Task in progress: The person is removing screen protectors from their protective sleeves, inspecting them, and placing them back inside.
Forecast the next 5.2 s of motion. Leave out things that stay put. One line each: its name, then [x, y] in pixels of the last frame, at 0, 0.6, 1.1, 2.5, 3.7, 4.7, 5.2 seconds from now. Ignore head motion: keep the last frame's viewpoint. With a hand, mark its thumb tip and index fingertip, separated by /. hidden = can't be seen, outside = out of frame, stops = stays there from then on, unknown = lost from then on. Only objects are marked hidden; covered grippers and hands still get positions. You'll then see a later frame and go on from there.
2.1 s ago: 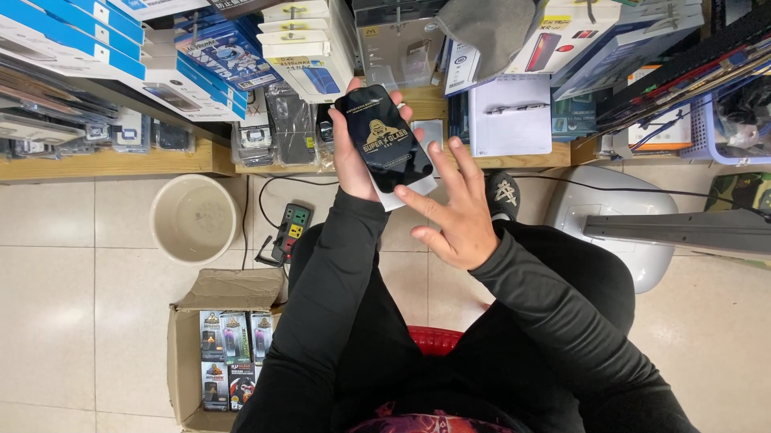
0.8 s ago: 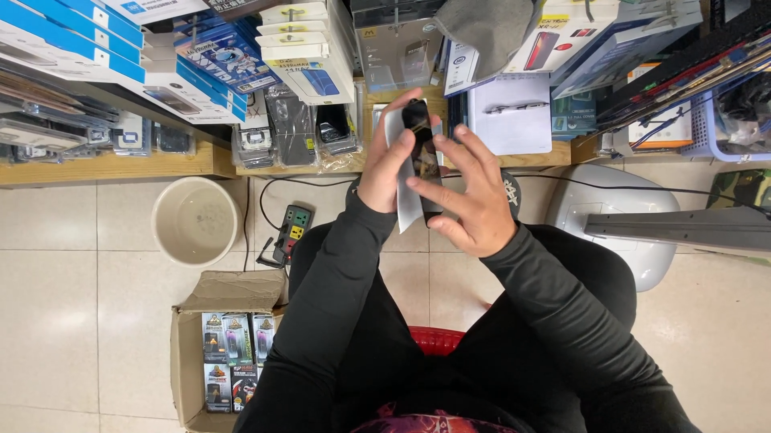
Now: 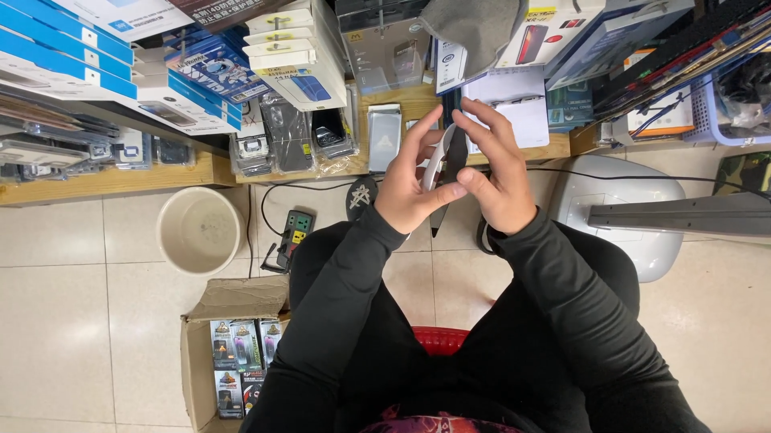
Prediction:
black screen protector with gold logo: [449, 168] [479, 168] [487, 174] [476, 171] [473, 173] [434, 154] [428, 157]
translucent white protective sleeve: [435, 162] [420, 158] [423, 166] [421, 168] [418, 161] [424, 226] [423, 228]
left hand: [466, 188]/[436, 108] [444, 162]/[418, 107] [441, 161]/[431, 115] [436, 147]/[436, 116] [437, 148]/[433, 115] [403, 136]/[452, 123] [397, 140]/[449, 129]
right hand: [459, 171]/[456, 113] [524, 128]/[472, 107] [540, 127]/[464, 108] [522, 119]/[458, 108] [525, 136]/[462, 109] [477, 134]/[467, 141] [459, 150]/[478, 163]

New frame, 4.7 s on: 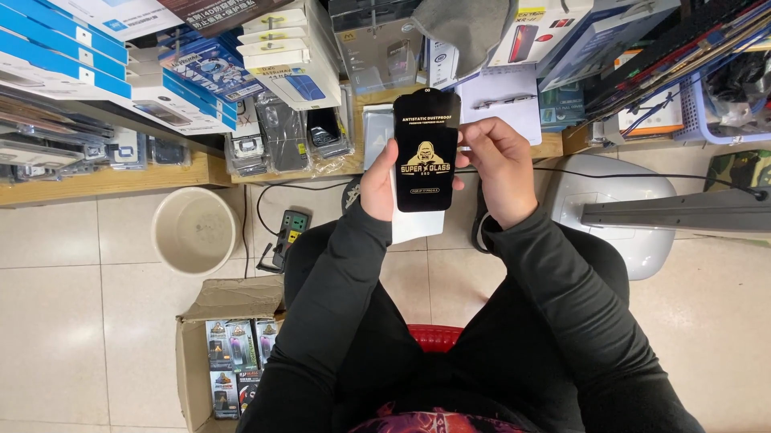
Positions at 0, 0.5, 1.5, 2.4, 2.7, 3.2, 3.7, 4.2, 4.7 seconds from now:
black screen protector with gold logo: [425, 150] [420, 154] [420, 151] [471, 148] [509, 118] [485, 127] [459, 134] [436, 155] [467, 177]
translucent white protective sleeve: [417, 221] [415, 224] [414, 224] [434, 162] [427, 145] [430, 158] [436, 186] [428, 191] [456, 218]
left hand: [395, 132]/[443, 120] [390, 137]/[440, 125] [390, 132]/[445, 127] [438, 150]/[453, 136] [430, 146]/[433, 141] [437, 155]/[445, 149] [438, 162]/[433, 172] [437, 152]/[438, 163] [466, 172]/[469, 177]
right hand: [468, 131]/[458, 138] [450, 147]/[469, 159] [459, 142]/[457, 140] [491, 120]/[501, 84] [579, 90]/[561, 74] [508, 106]/[532, 80] [466, 126]/[486, 88] [453, 153]/[464, 100] [498, 105]/[463, 111]

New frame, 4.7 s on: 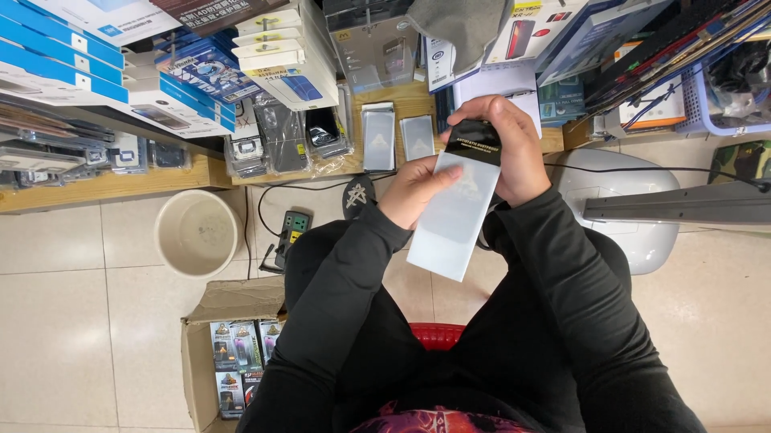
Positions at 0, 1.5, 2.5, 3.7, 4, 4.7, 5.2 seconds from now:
black screen protector with gold logo: [465, 174] [404, 154] [435, 191] [394, 156] [380, 150] [377, 140] [377, 140]
translucent white protective sleeve: [454, 216] [404, 151] [435, 188] [394, 155] [380, 149] [377, 140] [377, 140]
left hand: [463, 170]/[466, 175] [370, 115]/[387, 120] [442, 149]/[437, 155] [508, 237]/[508, 216] [484, 261]/[495, 230] [490, 206]/[478, 235] [486, 207]/[476, 227]
right hand: [493, 102]/[459, 108] [398, 201]/[400, 218] [445, 137]/[448, 151] [404, 179]/[406, 175] [395, 170]/[398, 170] [412, 170]/[436, 160] [421, 170]/[436, 167]

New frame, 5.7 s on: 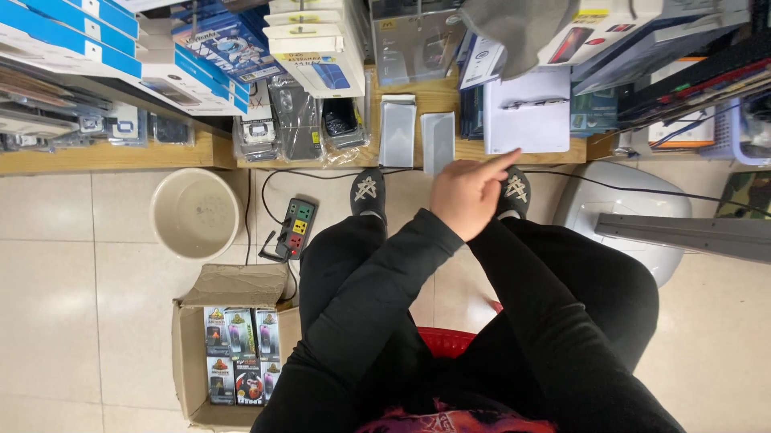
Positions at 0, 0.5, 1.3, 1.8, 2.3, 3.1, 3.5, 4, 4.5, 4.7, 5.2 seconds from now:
black screen protector with gold logo: [437, 143] [466, 130] [454, 181] [460, 168] [452, 156] [476, 168] [540, 202] [591, 179] [492, 209] [478, 195] [489, 202]
translucent white protective sleeve: [437, 142] [467, 129] [454, 179] [463, 187] [454, 177] [477, 200] [542, 260] [531, 285] [461, 218] [451, 264] [458, 174]
left hand: [492, 177]/[519, 151] [504, 246]/[491, 237] [401, 125]/[479, 121] [404, 132]/[494, 139] [396, 123]/[486, 130] [449, 156]/[484, 138] [504, 196]/[549, 207] [507, 197]/[563, 215] [449, 162]/[508, 167] [434, 155]/[492, 154] [447, 167]/[500, 157]
right hand: [457, 161]/[463, 168] [468, 144]/[469, 156] [451, 208]/[448, 214] [451, 210]/[444, 206] [446, 215]/[449, 205] [529, 144]/[505, 136] [587, 138]/[512, 107] [661, 105]/[589, 84] [564, 135]/[494, 112] [562, 157]/[516, 107] [534, 193]/[521, 128]

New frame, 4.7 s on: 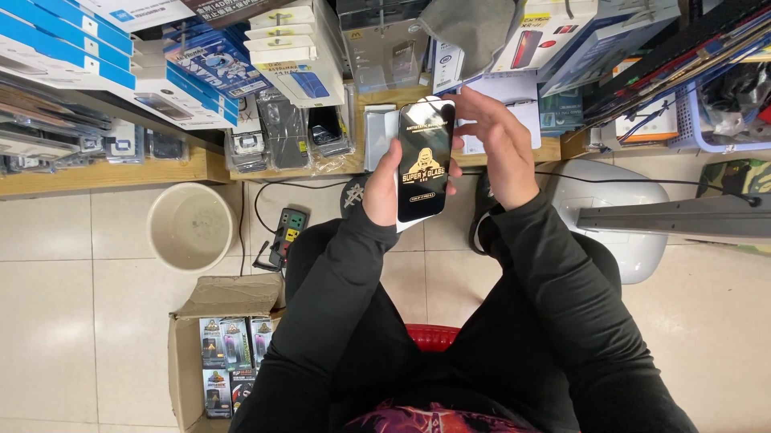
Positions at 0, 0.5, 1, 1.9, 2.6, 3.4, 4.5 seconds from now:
black screen protector with gold logo: [425, 160] [433, 165] [431, 165] [435, 173] [390, 143] [419, 157] [441, 183]
translucent white protective sleeve: [406, 224] [403, 140] [400, 141] [406, 132] [350, 106] [388, 125] [405, 239]
left hand: [395, 137]/[450, 135] [406, 145]/[457, 137] [399, 147]/[452, 136] [412, 142]/[454, 140] [351, 107]/[420, 108] [392, 127]/[430, 121] [425, 144]/[467, 161]
right hand: [501, 127]/[463, 89] [477, 158]/[464, 103] [474, 150]/[466, 103] [465, 168]/[449, 114] [396, 263]/[365, 221] [440, 199]/[431, 133] [472, 170]/[457, 107]

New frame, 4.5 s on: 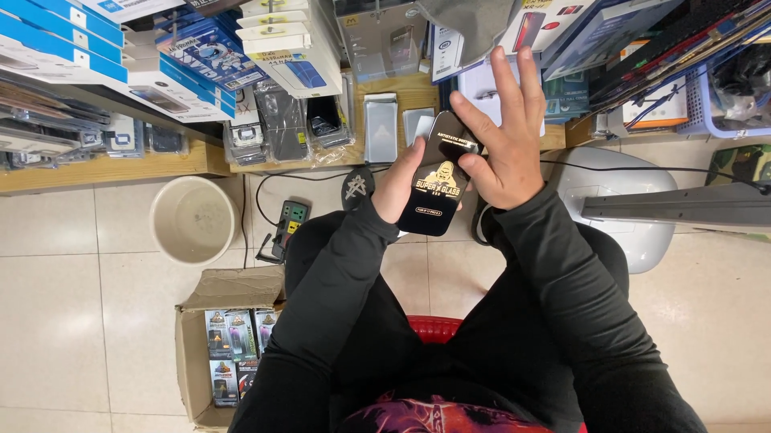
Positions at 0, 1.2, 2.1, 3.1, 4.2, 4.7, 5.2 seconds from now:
black screen protector with gold logo: [438, 174] [424, 153] [352, 113] [365, 118] [444, 168] [446, 153] [483, 156]
translucent white protective sleeve: [402, 232] [406, 221] [379, 176] [395, 175] [420, 174] [434, 145] [403, 136]
left hand: [421, 135]/[466, 152] [391, 123]/[446, 123] [305, 101]/[350, 71] [318, 105]/[330, 68] [442, 152]/[445, 96] [468, 170]/[437, 92] [419, 128]/[402, 82]
right hand: [469, 162]/[453, 95] [467, 150]/[456, 88] [420, 216]/[391, 167] [413, 218]/[394, 165] [460, 185]/[428, 139] [457, 139]/[465, 89] [530, 106]/[481, 74]

